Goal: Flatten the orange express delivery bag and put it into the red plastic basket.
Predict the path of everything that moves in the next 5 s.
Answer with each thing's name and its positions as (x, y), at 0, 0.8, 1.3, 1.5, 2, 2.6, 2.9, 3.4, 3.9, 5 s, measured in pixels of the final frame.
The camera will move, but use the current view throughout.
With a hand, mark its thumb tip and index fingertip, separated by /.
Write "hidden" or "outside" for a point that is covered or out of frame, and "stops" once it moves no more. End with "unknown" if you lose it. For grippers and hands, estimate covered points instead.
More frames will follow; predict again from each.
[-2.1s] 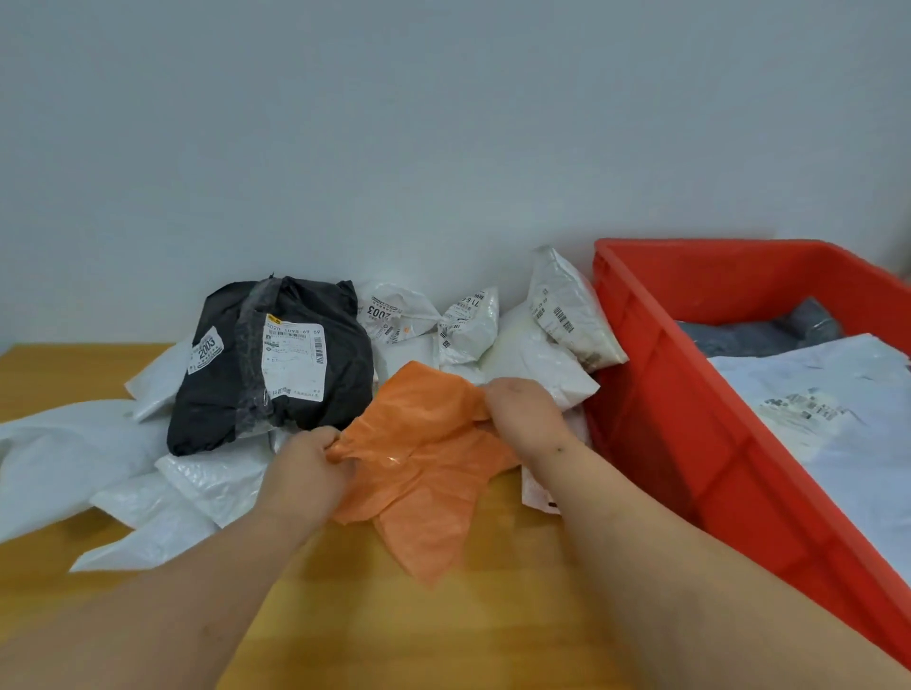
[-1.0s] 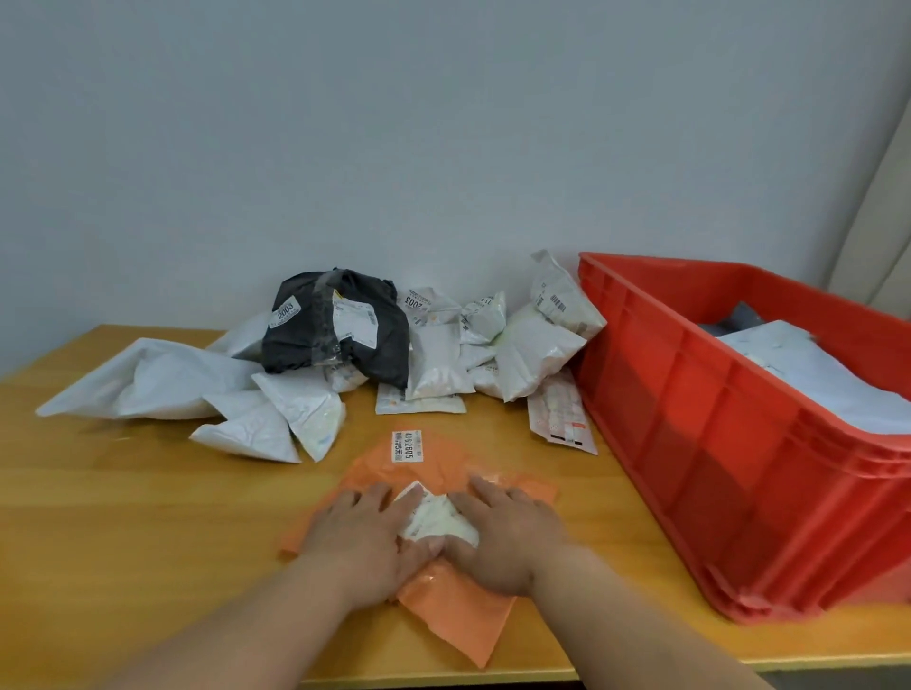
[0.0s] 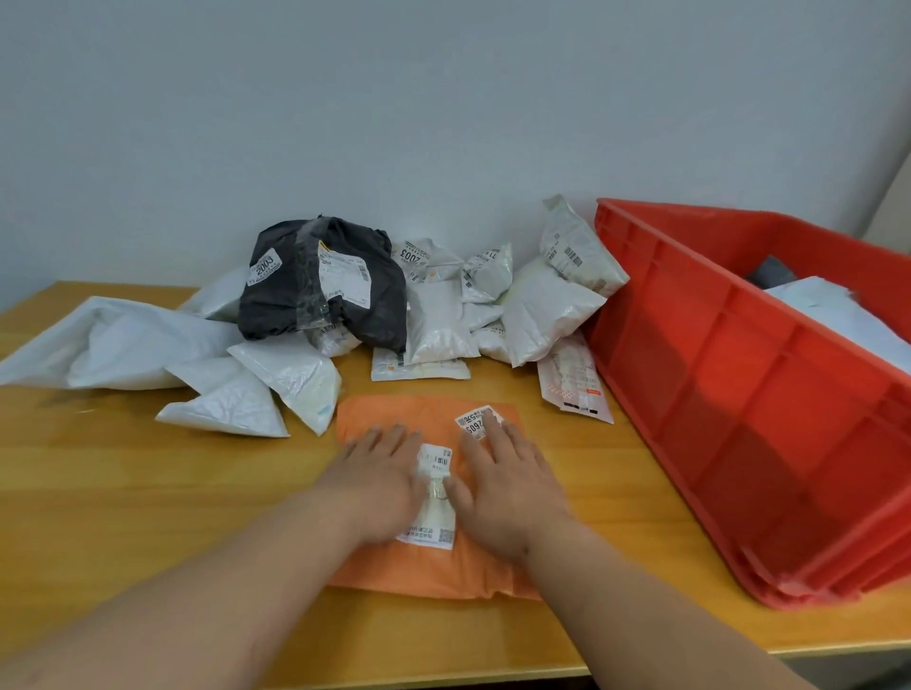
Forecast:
orange delivery bag: (431, 498) (434, 502) (428, 505) (433, 503) (435, 500) (431, 513) (425, 507) (447, 634) stops
black delivery bag: (323, 285) (323, 285) (323, 285) (323, 285) (323, 285) (323, 285) (323, 285) (324, 279) (327, 243) (453, 494)
left hand: (429, 470)/(421, 420) (439, 470)/(413, 410) (448, 478)/(409, 410) (444, 473)/(418, 411) (450, 572)/(419, 463) (451, 494)/(415, 427) (418, 440)/(403, 402) (310, 339)/(300, 340) (282, 302)/(256, 259) (408, 521)/(352, 552)
right hand: (448, 474)/(459, 426) (446, 467)/(460, 409) (447, 463)/(453, 414) (451, 460)/(454, 424) (442, 530)/(456, 465) (445, 477)/(458, 427) (441, 435)/(449, 423) (358, 366)/(344, 352) (367, 305)/(362, 242) (552, 561)/(562, 573)

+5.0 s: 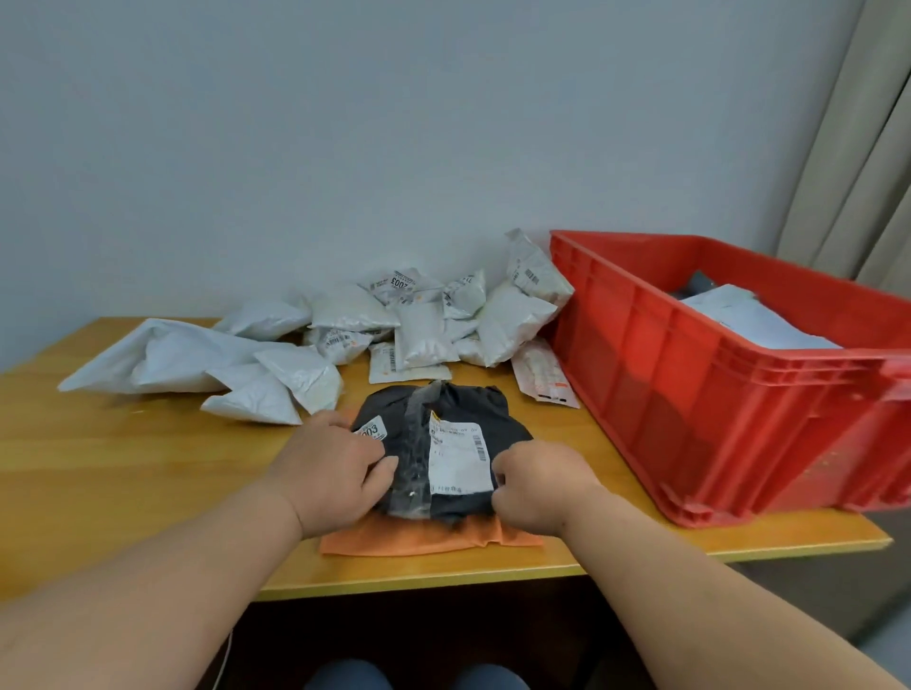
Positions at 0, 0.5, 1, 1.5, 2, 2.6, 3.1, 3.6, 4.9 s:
orange delivery bag: (427, 538) (427, 538) (427, 538) (427, 538) (427, 538) (427, 538) (427, 538) (427, 538) (429, 384)
black delivery bag: (434, 452) (432, 468) (430, 477) (427, 490) (426, 505) (424, 508) (428, 484) (430, 489) (440, 287)
left hand: (397, 454)/(358, 482) (447, 490)/(422, 430) (435, 456)/(421, 406) (428, 446)/(416, 411) (422, 430)/(412, 405) (418, 432)/(399, 401) (419, 474)/(403, 438) (416, 472)/(389, 428) (414, 286)/(380, 192)
right hand: (507, 488)/(514, 496) (446, 490)/(476, 436) (451, 453)/(475, 438) (430, 451)/(447, 409) (444, 427)/(453, 408) (435, 435)/(448, 403) (430, 482)/(449, 441) (447, 469)/(462, 426) (572, 288)/(575, 216)

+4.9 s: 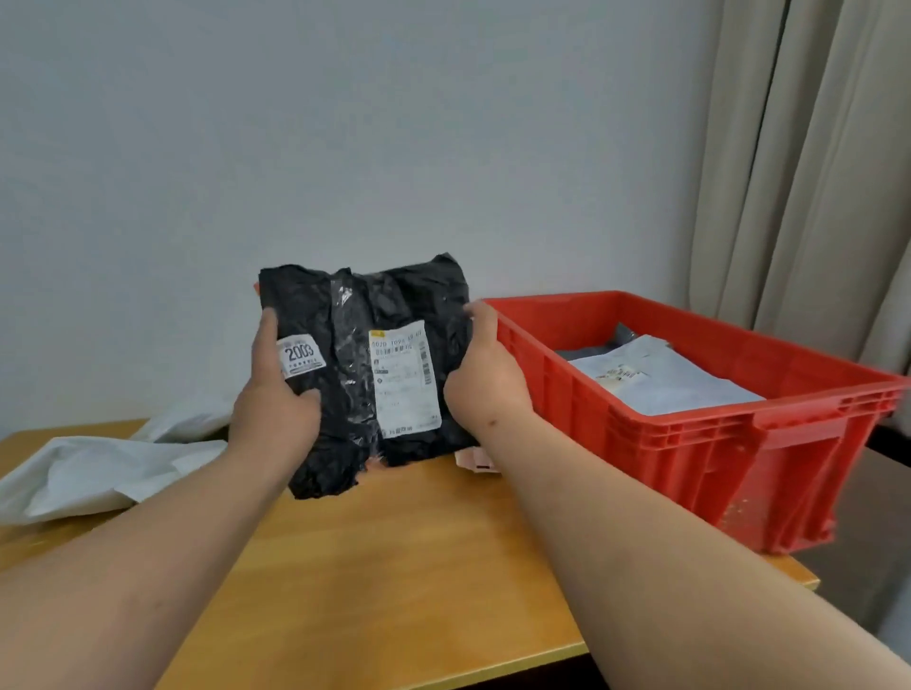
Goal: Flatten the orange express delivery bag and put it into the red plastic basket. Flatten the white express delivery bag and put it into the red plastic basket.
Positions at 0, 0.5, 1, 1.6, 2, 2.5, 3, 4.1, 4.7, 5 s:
orange delivery bag: (373, 464) (628, 152) hidden hidden hidden hidden hidden hidden hidden hidden
black delivery bag: (367, 370) (603, 248) (620, 401) (678, 385) stops
large white delivery bag: (100, 474) (100, 474) (100, 474) (100, 474) (100, 474) (100, 474) (100, 474) (65, 465) (43, 399) (89, 412)
left hand: (313, 388)/(269, 305) (585, 309)/(576, 244) (585, 350)/(579, 352) (365, 452)/(358, 441) (353, 473)/(349, 460) (342, 463)/(345, 451) (285, 451)/(287, 441) (38, 504)/(50, 476) outside (121, 349)/(108, 367)
right hand: (468, 373)/(464, 306) (717, 278)/(713, 227) (645, 348)/(636, 324) (443, 447)/(438, 445) (427, 449)/(423, 444) (406, 407)/(400, 397) (316, 459)/(310, 449) (164, 499)/(161, 490) (207, 417)/(200, 385) (179, 435)/(144, 334)

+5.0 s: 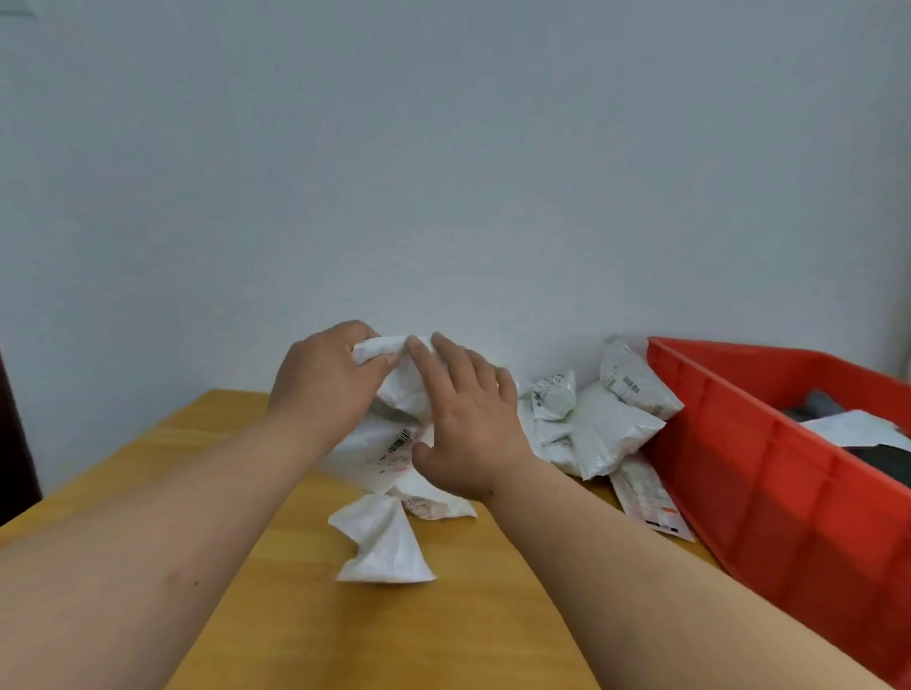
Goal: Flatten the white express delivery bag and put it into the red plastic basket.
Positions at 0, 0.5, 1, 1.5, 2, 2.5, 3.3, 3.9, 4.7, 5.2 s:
large white delivery bag: (387, 405) (510, 392) (546, 510) (558, 544) (558, 600) (563, 611) (561, 603) (554, 602) (554, 608) (550, 620)
left hand: (394, 348)/(382, 362) (540, 345)/(508, 339) (493, 389)/(487, 400) (478, 413)/(482, 424) (485, 477)/(448, 449) (546, 585)/(521, 533) (553, 571)/(526, 517) (551, 578)/(527, 532) (551, 584)/(525, 534) (539, 587)/(512, 540)
right hand: (419, 435)/(412, 335) (522, 407)/(554, 330) (553, 470)/(586, 429) (646, 425)/(642, 423) (598, 482)/(634, 464) (575, 565)/(587, 526) (569, 566)/(578, 531) (565, 571)/(574, 540) (566, 578)/(575, 543) (564, 582)/(560, 546)

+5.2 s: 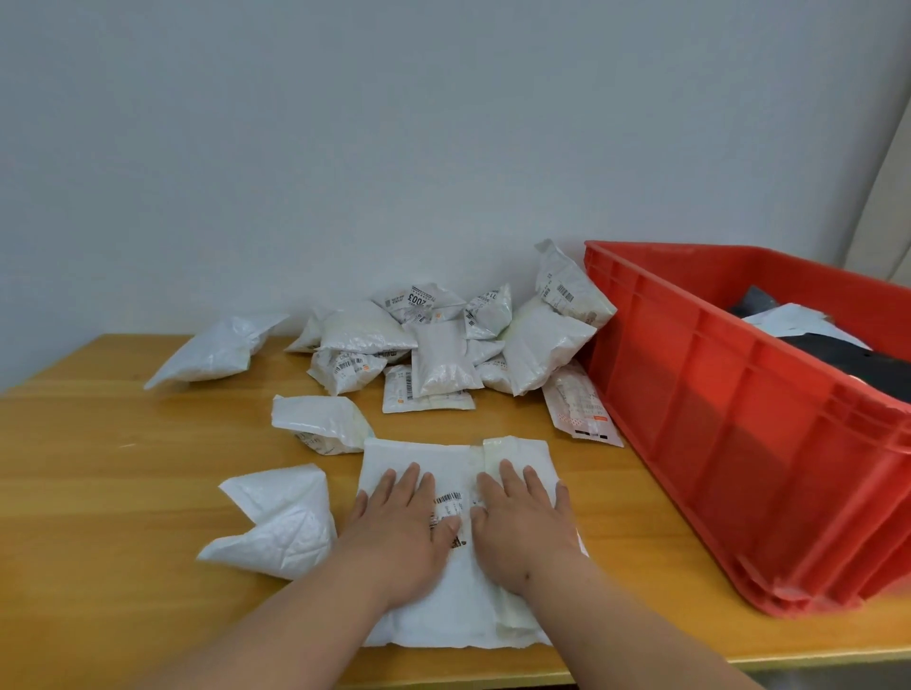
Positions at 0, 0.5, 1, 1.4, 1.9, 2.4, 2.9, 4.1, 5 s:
large white delivery bag: (458, 541) (453, 543) (451, 528) (447, 555) (451, 550) (469, 564) (450, 583) (432, 552) (438, 558)
small folded white bag: (278, 522) (231, 507) (242, 430) (252, 438) stops
small taped white bag: (323, 423) (323, 423) (315, 400) (319, 407) stops
left hand: (450, 509)/(428, 464) (336, 537)/(349, 513) (338, 442)/(335, 408) (396, 472)/(392, 438) (446, 499)/(422, 463) (461, 526)/(414, 475) (448, 515)/(459, 469) (428, 501)/(407, 449) (436, 533)/(405, 470)
right hand: (480, 500)/(480, 465) (393, 499)/(402, 473) (379, 476)/(392, 456) (399, 494)/(401, 492) (453, 498)/(481, 462) (463, 505)/(505, 480) (464, 501)/(471, 463) (447, 498)/(446, 461) (447, 537)/(457, 480)

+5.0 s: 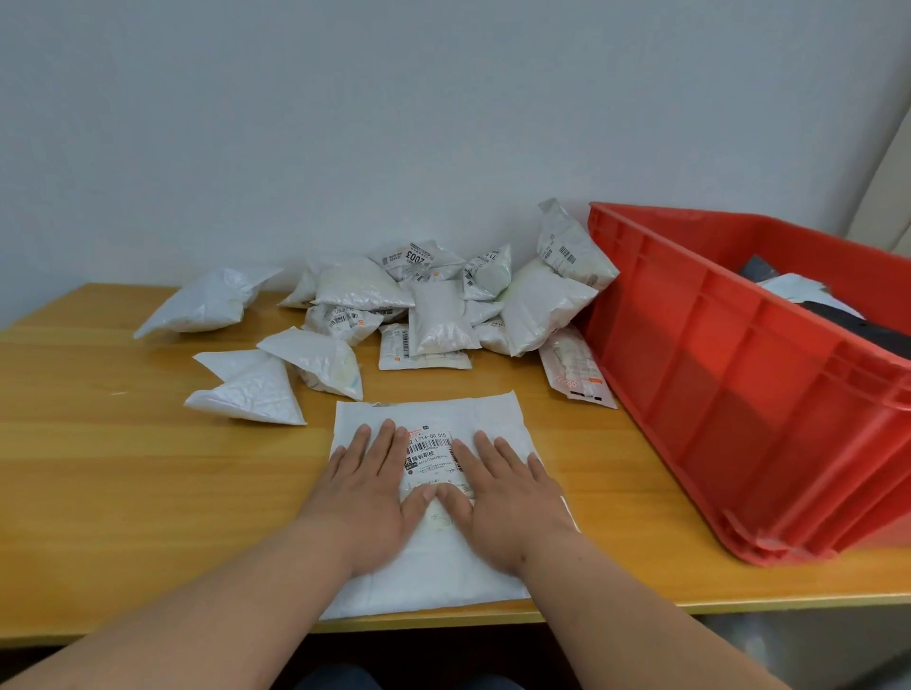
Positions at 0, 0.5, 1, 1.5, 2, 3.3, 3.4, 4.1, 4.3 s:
large white delivery bag: (434, 505) (454, 484) (452, 485) (449, 489) (449, 489) (443, 491) (444, 490) stops
left hand: (434, 481)/(403, 423) (439, 492)/(423, 440) (439, 493)/(422, 441) (437, 453)/(427, 409) (438, 455)/(429, 415) (431, 434)/(414, 399) (426, 432)/(410, 395) (438, 481)/(428, 430) (437, 481)/(428, 429)
right hand: (444, 484)/(454, 433) (451, 487)/(476, 437) (451, 499)/(478, 445) (444, 470)/(449, 422) (451, 456)/(449, 423) (444, 441)/(467, 407) (448, 440)/(469, 406) (450, 491)/(469, 439) (450, 491)/(469, 439)

